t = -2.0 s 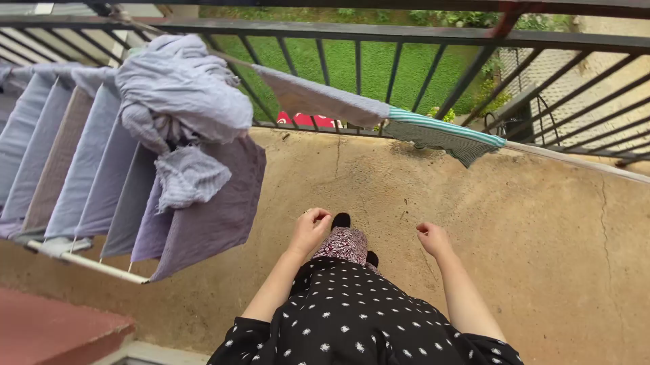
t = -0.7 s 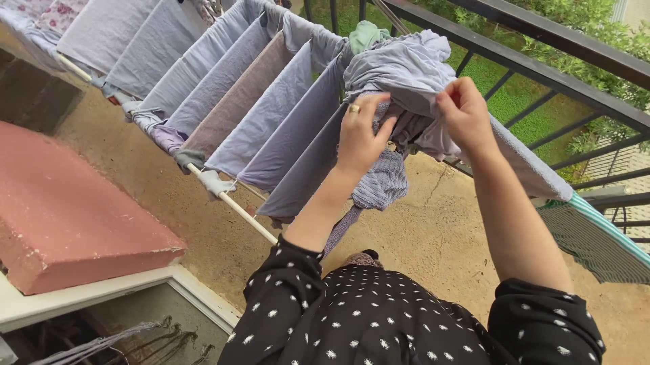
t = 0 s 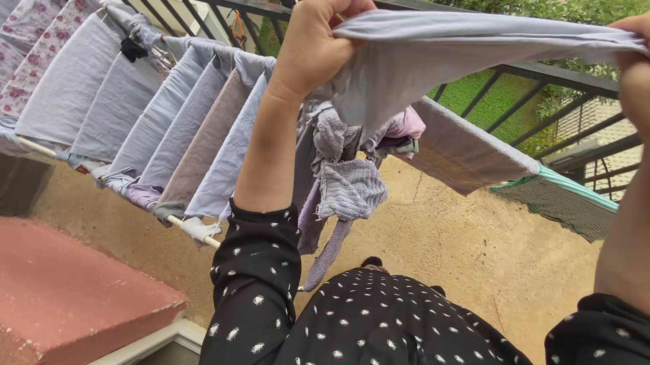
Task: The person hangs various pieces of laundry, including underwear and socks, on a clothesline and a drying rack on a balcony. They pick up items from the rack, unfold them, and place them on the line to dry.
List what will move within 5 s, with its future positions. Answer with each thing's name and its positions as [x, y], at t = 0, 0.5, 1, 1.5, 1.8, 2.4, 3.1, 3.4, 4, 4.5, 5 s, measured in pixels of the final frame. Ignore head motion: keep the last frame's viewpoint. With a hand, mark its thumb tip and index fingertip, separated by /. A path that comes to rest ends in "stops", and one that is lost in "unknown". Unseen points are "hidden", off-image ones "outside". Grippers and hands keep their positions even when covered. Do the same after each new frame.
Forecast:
thin pale lavender cloth with frayed edge: [437, 51] [546, 216] [622, 303] [617, 328] [627, 317] [624, 284] [553, 296] [561, 285] [594, 290] [618, 282] [604, 209]
left hand: [350, 39]/[375, 28] [534, 173]/[550, 157] outside outside outside outside/[636, 237] [609, 233]/[631, 237] [633, 223]/[622, 227] [643, 243]/outside outside outside
right hand: [616, 39]/[604, 31] outside outside outside outside outside outside outside outside outside outside

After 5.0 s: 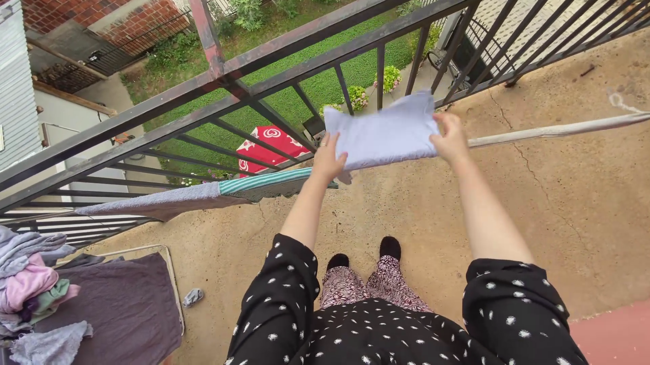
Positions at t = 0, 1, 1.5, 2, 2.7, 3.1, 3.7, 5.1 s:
thin pale lavender cloth with frayed edge: [384, 135] [398, 188] [428, 144] stops
lavender terry towel: [22, 251] [22, 251] [22, 251] [22, 251] [45, 269] outside outside outside
left hand: [347, 156]/[339, 134] [352, 219]/[351, 210] [277, 295]/[277, 288] [151, 364]/[149, 358] outside outside outside outside
right hand: [429, 140]/[434, 119] [443, 197]/[440, 176] [360, 251]/[352, 226] [188, 296]/[169, 277] outside outside outside [53, 300]/[33, 306]

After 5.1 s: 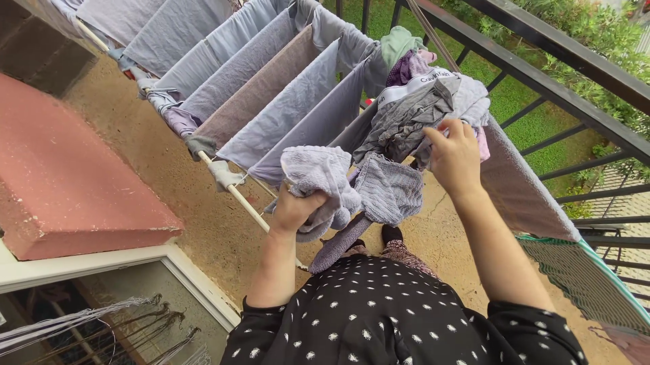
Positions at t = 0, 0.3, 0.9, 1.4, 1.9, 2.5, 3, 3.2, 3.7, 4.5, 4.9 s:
lavender terry towel: [320, 182] [327, 192] [330, 195] [340, 174] [284, 197] [350, 247] [488, 307] outside outside outside outside
gray Calvin Klein boxer briefs: [408, 117] [409, 119] [396, 125] [350, 103] [288, 129] [413, 178] [537, 257] [610, 360] outside outside outside
small pale lavender washcloth: [469, 98] [462, 88] [427, 114] [335, 112] [272, 142] [393, 209] [523, 320] outside outside outside outside
ribbed lavender washcloth: [390, 190] [390, 190] [390, 190] [395, 195] [400, 133] [482, 240] outside outside outside outside outside
left hand: [337, 194]/[319, 167] [343, 209]/[333, 176] [405, 166]/[397, 126] [346, 142]/[338, 126] [275, 171]/[281, 152] [345, 203]/[373, 182] [494, 295]/[514, 265] outside/[582, 352] outside outside outside
right hand: [433, 147]/[427, 136] [441, 111]/[442, 108] [394, 144]/[395, 137] [404, 196]/[418, 194] [427, 139]/[439, 122] [474, 225]/[491, 188] outside outside outside outside outside

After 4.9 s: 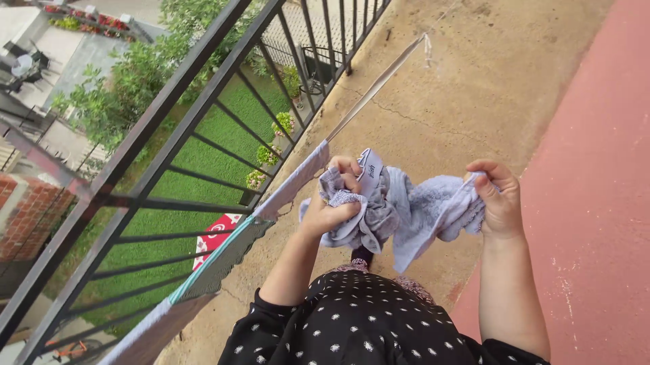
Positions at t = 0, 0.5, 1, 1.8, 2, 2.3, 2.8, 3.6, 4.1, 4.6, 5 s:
lavender terry towel: [340, 221] [414, 186] [472, 112] [469, 58] [464, 60] [462, 37] outside [454, 22] [439, 44] [491, 17] outside
gray Calvin Klein boxer briefs: [378, 193] [451, 184] [519, 157] [518, 83] [503, 78] [513, 56] outside [462, 11] [447, 34] [499, 7] outside
small pale lavender washcloth: [427, 213] [512, 153] [613, 121] [627, 48] [604, 34] [550, 24] [543, 0] outside [462, 9] outside outside
ribbed lavender washcloth: [463, 211] [517, 190] [617, 152] outside outside [606, 21] [569, 32] outside outside outside outside
left hand: [362, 206]/[360, 176] [448, 174]/[459, 167] [558, 132]/[552, 130] [538, 46]/[523, 51] [520, 43]/[504, 54] [541, 27]/[525, 20] outside outside [427, 13]/[418, 20] outside outside
right hand: [474, 176]/[468, 168] [550, 140]/[563, 122] outside outside outside [594, 4]/outside [551, 7]/[546, 6] outside outside outside outside

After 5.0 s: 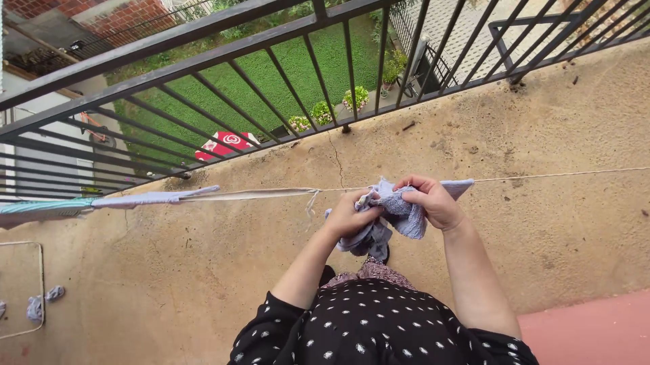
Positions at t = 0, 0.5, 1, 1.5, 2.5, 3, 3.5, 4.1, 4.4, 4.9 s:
lavender terry towel: [352, 235] [243, 250] [204, 304] [185, 327] [216, 273] [212, 254] [229, 215] [264, 198] [246, 219] [242, 260]
gray Calvin Klein boxer briefs: [376, 241] [295, 262] [250, 306] [226, 341] [247, 290] [250, 266] [267, 211] [278, 186] [264, 201] [253, 233]
ribbed lavender washcloth: [404, 211] [323, 260] [261, 291] [257, 304] [288, 242] [312, 231] [324, 192] [337, 194] [341, 200] [285, 206]
left hand: [380, 211]/[380, 197] [297, 243]/[297, 232] [254, 278]/[250, 267] [238, 305]/[238, 296] [266, 260]/[265, 256] [265, 242]/[262, 238] [272, 183]/[270, 182] [270, 156]/[266, 159] [240, 168]/[238, 177] [222, 202]/[230, 210]
right hand: [403, 196]/[397, 186] [327, 252]/[327, 243] [275, 274]/[276, 260] [274, 271]/[267, 269] [318, 228]/[314, 223] [368, 222]/[360, 219] [375, 171]/[372, 164] [359, 191]/[362, 180] [376, 200]/[377, 194] [249, 239]/[249, 217]

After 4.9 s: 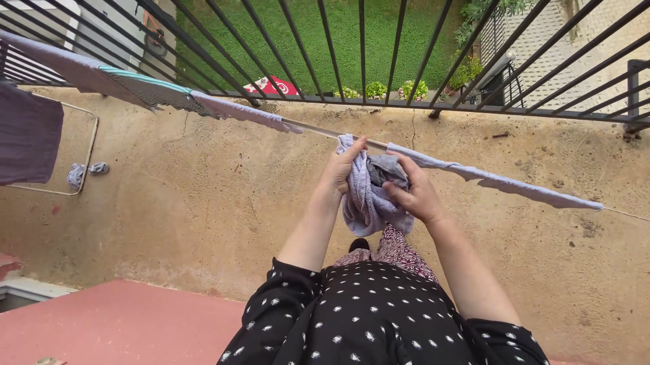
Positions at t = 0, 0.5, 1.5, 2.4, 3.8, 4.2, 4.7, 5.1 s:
lavender terry towel: [363, 203] [337, 228] [348, 220] [334, 220] [408, 203] [504, 164] [567, 199] [587, 151]
gray Calvin Klein boxer briefs: [386, 180] [416, 182] [444, 226] [463, 212] [524, 269] [591, 197] outside outside
left hand: [367, 137]/[368, 149] [348, 185]/[351, 169] [406, 172]/[416, 167] [384, 187]/[372, 179] [458, 184]/[448, 178] [559, 140]/[553, 126] outside/[641, 145] outside
right hand: [382, 184]/[386, 163] [450, 168]/[434, 158] [493, 220]/[495, 206] [553, 204]/[575, 192] [606, 299]/[588, 286] outside/[638, 174] outside outside

